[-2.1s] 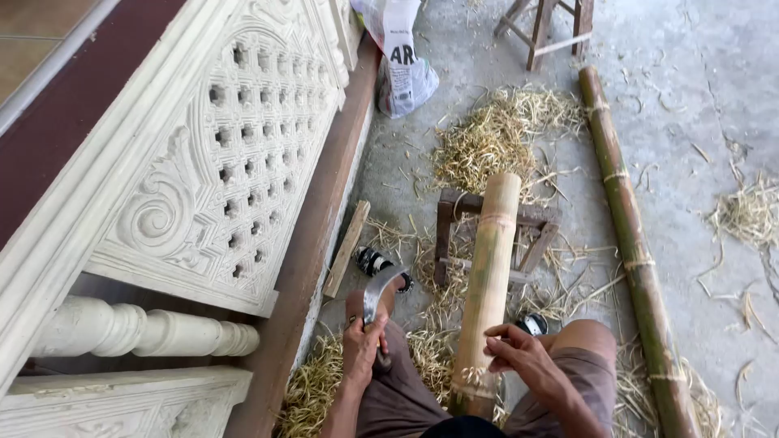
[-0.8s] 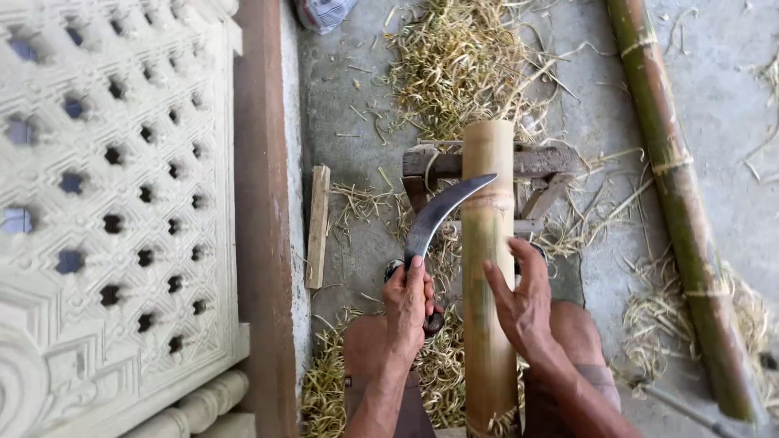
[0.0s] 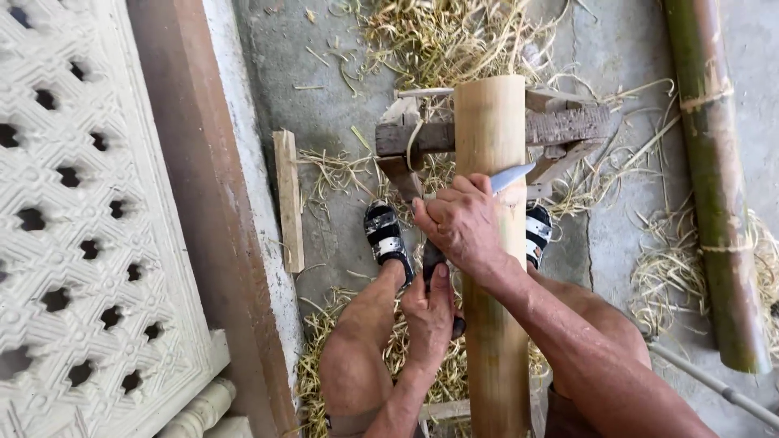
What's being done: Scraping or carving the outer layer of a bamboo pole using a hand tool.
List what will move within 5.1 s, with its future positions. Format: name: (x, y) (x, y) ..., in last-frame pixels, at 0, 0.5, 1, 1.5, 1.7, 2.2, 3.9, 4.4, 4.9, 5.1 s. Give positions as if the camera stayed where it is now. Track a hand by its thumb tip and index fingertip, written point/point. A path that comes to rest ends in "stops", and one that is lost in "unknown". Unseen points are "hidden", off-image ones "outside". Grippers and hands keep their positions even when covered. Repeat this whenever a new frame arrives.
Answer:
curved knife with wooden handle: (435, 247) (432, 272) (433, 274) (434, 253) (434, 261) (416, 308) (437, 305) (465, 299) (452, 284) (449, 274)
left hand: (441, 267)/(451, 278) (436, 297)/(446, 319) (438, 296)/(443, 303) (440, 275)/(448, 280) (441, 284)/(446, 289) (419, 332)/(427, 348) (448, 325)/(446, 324) (462, 310)/(467, 319) (456, 287)/(459, 303) (453, 281)/(452, 300)
right hand: (415, 203)/(438, 221) (408, 228)/(439, 248) (422, 236)/(441, 249) (412, 199)/(440, 221) (412, 209)/(441, 230) (397, 266)/(428, 281) (420, 276)/(452, 295) (448, 267)/(477, 288) (436, 255)/(467, 273) (432, 242)/(461, 259)

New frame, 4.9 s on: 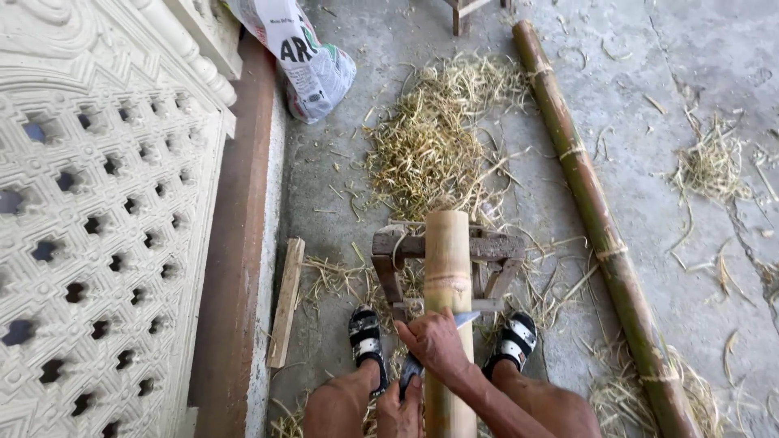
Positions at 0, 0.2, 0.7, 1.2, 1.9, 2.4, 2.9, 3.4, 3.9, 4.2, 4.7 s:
curved knife with wooden handle: (411, 365) (409, 355) (408, 329) (414, 313) (412, 325) (392, 375) (411, 318) (394, 378) (394, 389) (392, 381) (399, 365)
left hand: (417, 377)/(420, 395) (413, 368)/(413, 388) (413, 344)/(418, 365) (419, 329)/(417, 333) (417, 339)/(411, 355) (394, 393)/(396, 395) (416, 333)/(408, 344) (397, 391)/(395, 409) (408, 397)/(408, 414) (393, 389)/(403, 400) (385, 349)/(403, 366)
right hand: (396, 328)/(421, 347) (395, 319)/(417, 336) (391, 292)/(415, 309) (403, 275)/(421, 294) (404, 282)/(421, 301) (388, 335)/(408, 356) (403, 275)/(420, 294) (389, 330)/(407, 350) (383, 359)/(407, 372) (436, 336)/(440, 337) (501, 340)/(494, 357)

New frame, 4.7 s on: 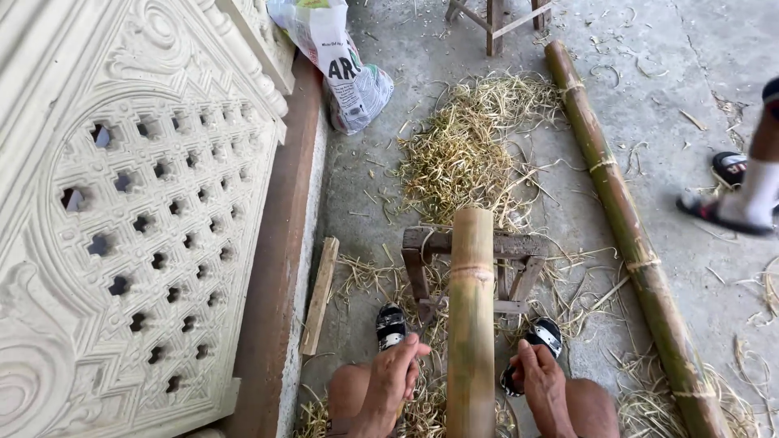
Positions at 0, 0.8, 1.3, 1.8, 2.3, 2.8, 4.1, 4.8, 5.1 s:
curved knife with wooden handle: (422, 358) (436, 328) (440, 338) (440, 313) (439, 319) (440, 318) (441, 305) (439, 318) (440, 317)
left hand: (409, 340)/(426, 359) (469, 341)/(435, 346) (469, 352)/(433, 337) (464, 327)/(429, 316) (466, 336)/(431, 326) (469, 337)/(434, 327) (470, 325)/(437, 314) (469, 332)/(436, 320) (468, 332)/(438, 317)
right hand: (524, 342)/(516, 359) (530, 306)/(513, 325) (504, 301)/(499, 330) (505, 283)/(498, 314) (506, 286)/(497, 310) (508, 284)/(500, 312) (504, 273)/(498, 302) (501, 278)/(498, 307) (500, 277)/(496, 301)

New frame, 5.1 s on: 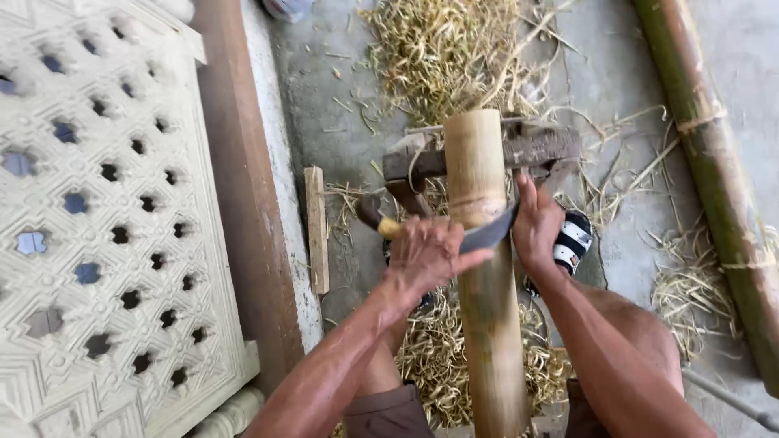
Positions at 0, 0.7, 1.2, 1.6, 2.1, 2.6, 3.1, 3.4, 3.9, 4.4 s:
curved knife with wooden handle: (450, 240) (449, 228) (445, 240) (448, 231) (445, 238) (450, 222) (448, 228) (447, 241) (452, 231) (445, 271)
left hand: (485, 258)/(447, 245) (485, 252)/(444, 242) (479, 255)/(439, 246) (481, 256)/(442, 248) (480, 254)/(443, 243) (485, 246)/(445, 239) (485, 249)/(449, 237) (488, 255)/(447, 246) (493, 243)/(453, 237) (476, 291)/(433, 280)
right hand: (522, 176)/(518, 202) (524, 171)/(524, 208) (524, 181)/(519, 211) (526, 175)/(521, 200) (529, 176)/(520, 195) (528, 163)/(525, 194) (521, 163)/(521, 190) (519, 167)/(522, 196) (524, 149)/(532, 181) (538, 230)/(522, 264)

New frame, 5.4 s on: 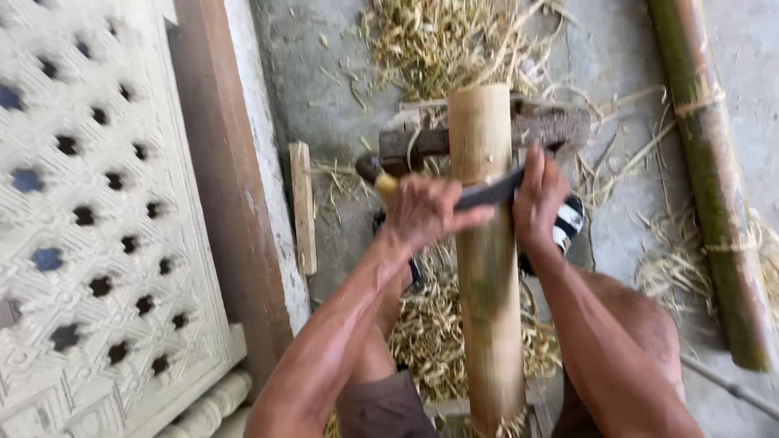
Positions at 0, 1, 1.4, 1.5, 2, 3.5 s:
curved knife with wooden handle: (453, 197) (450, 183) (325, 276) (323, 316) (337, 326) (288, 308)
pale scraped bamboo pole: (488, 258) (488, 258) (488, 258) (488, 258) (488, 258) (498, 241)
left hand: (487, 229)/(445, 221) (487, 209)/(443, 200) (343, 280)/(335, 294) (343, 315)/(333, 329) (348, 323)/(336, 327) (291, 301)/(301, 306)
right hand: (535, 148)/(523, 178) (550, 126)/(538, 153) (460, 249)/(475, 208) (464, 301)/(463, 265) (506, 114)/(548, 80) (496, 314)/(519, 303)

